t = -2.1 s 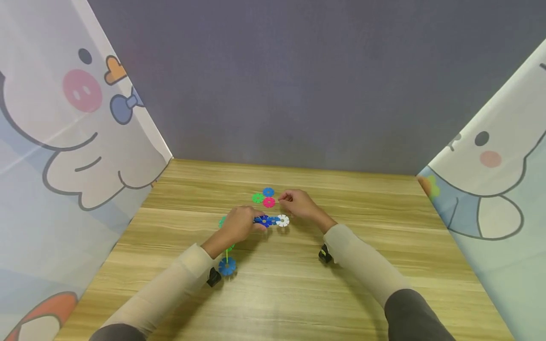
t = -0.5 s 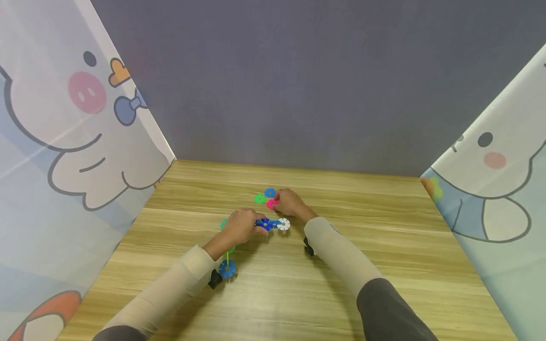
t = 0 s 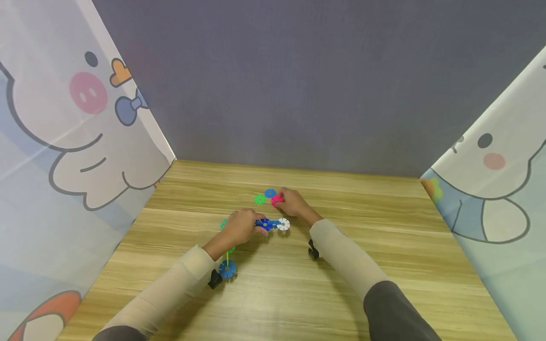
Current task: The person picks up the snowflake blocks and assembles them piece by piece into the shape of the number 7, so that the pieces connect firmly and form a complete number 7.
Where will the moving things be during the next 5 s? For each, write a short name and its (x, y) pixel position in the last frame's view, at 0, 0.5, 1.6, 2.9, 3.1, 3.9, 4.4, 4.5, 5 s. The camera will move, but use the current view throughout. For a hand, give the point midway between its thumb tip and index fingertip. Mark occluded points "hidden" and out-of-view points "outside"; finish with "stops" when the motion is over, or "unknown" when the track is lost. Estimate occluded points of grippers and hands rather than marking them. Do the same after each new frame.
pink snowflake block: (276, 200) (278, 200) (292, 213) (294, 216) stops
right hand: (275, 204) (279, 206) (290, 218) (292, 222) stops

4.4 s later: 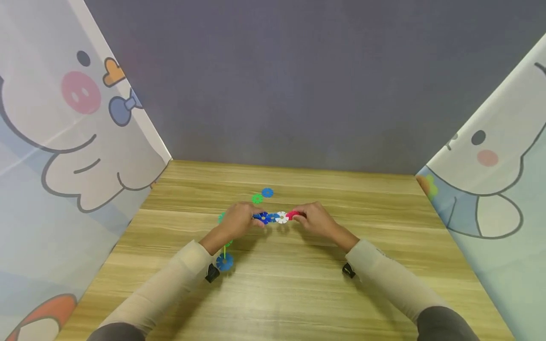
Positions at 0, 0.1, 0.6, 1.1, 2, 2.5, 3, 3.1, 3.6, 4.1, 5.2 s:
left hand: (263, 222) (262, 222) (263, 222) (266, 221) (268, 219) (274, 220) (280, 225) (281, 228) (282, 225) stops

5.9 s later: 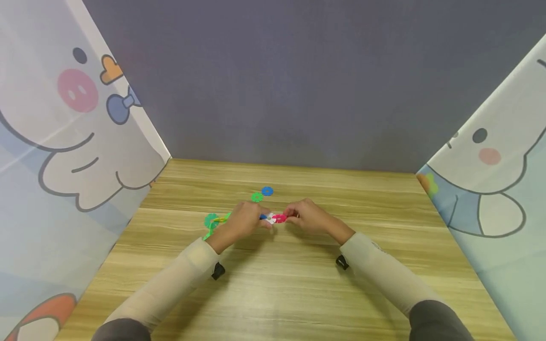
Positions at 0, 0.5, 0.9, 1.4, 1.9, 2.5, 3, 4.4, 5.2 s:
green snowflake block: (257, 197) (257, 197) (257, 197) (257, 197) (256, 197) (261, 198) (267, 200) (289, 216) (288, 219)
left hand: (271, 224) (266, 226) (265, 227) (263, 233) (264, 231) (265, 228) (266, 228) (268, 222) (269, 222)
right hand: (284, 223) (276, 206) (267, 200) (258, 197) (255, 197) (262, 199) (270, 201) (291, 216) (289, 218)

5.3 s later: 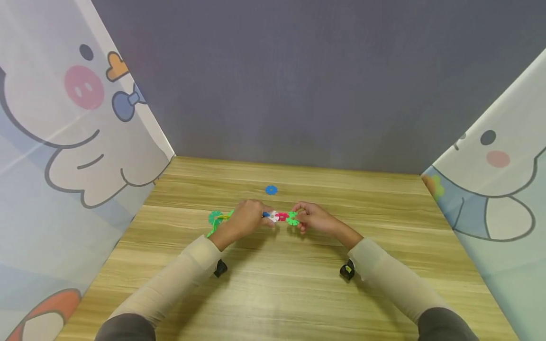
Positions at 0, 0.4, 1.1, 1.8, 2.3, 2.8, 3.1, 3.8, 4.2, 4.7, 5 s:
right hand: (292, 218) (291, 218) (291, 218) (288, 215) (283, 209) (281, 198) (277, 191) (270, 189) (270, 191) (274, 192) (278, 193)

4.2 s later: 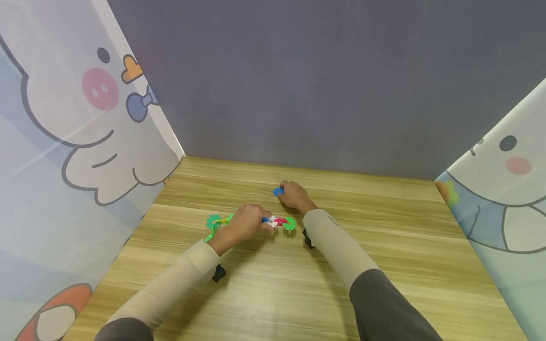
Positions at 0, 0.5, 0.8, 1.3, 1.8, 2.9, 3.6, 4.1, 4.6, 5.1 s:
multicolored snowflake block chain: (264, 220) (264, 220) (265, 220) (268, 219) (268, 218) (270, 215) (273, 216) (276, 212) (282, 200) (290, 199)
pink snowflake block: (281, 222) (281, 222) (282, 222) (285, 221) (285, 218) (287, 215) (290, 217) (294, 215) (309, 209) (315, 210)
green snowflake block: (290, 224) (291, 223) (291, 224) (294, 223) (295, 220) (296, 216) (298, 218) (303, 219) (318, 215) (323, 217)
blue snowflake block: (278, 191) (282, 192) (286, 191) (294, 196) (303, 209) (307, 216) (309, 218) (314, 220) (329, 219) (334, 222)
left hand: (272, 227) (272, 227) (272, 226) (274, 226) (275, 224) (277, 221) (280, 221) (284, 218) (256, 195) (250, 195)
right hand: (278, 193) (283, 194) (286, 195) (294, 200) (302, 214) (305, 221) (306, 223) (311, 227) (326, 224) (333, 227)

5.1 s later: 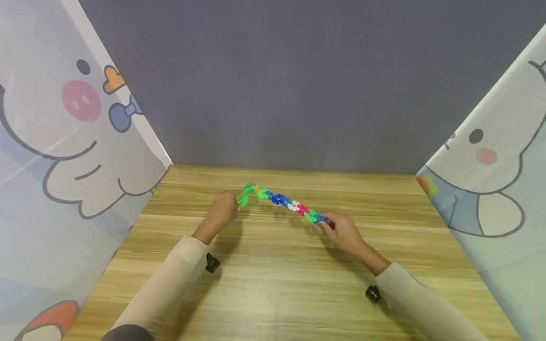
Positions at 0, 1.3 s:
multicolored snowflake block chain: (277, 200) (300, 222)
pink snowflake block: (302, 209) (309, 245)
green snowflake block: (311, 215) (309, 255)
blue snowflake block: (320, 219) (315, 264)
left hand: (238, 198) (273, 195)
right hand: (320, 225) (315, 278)

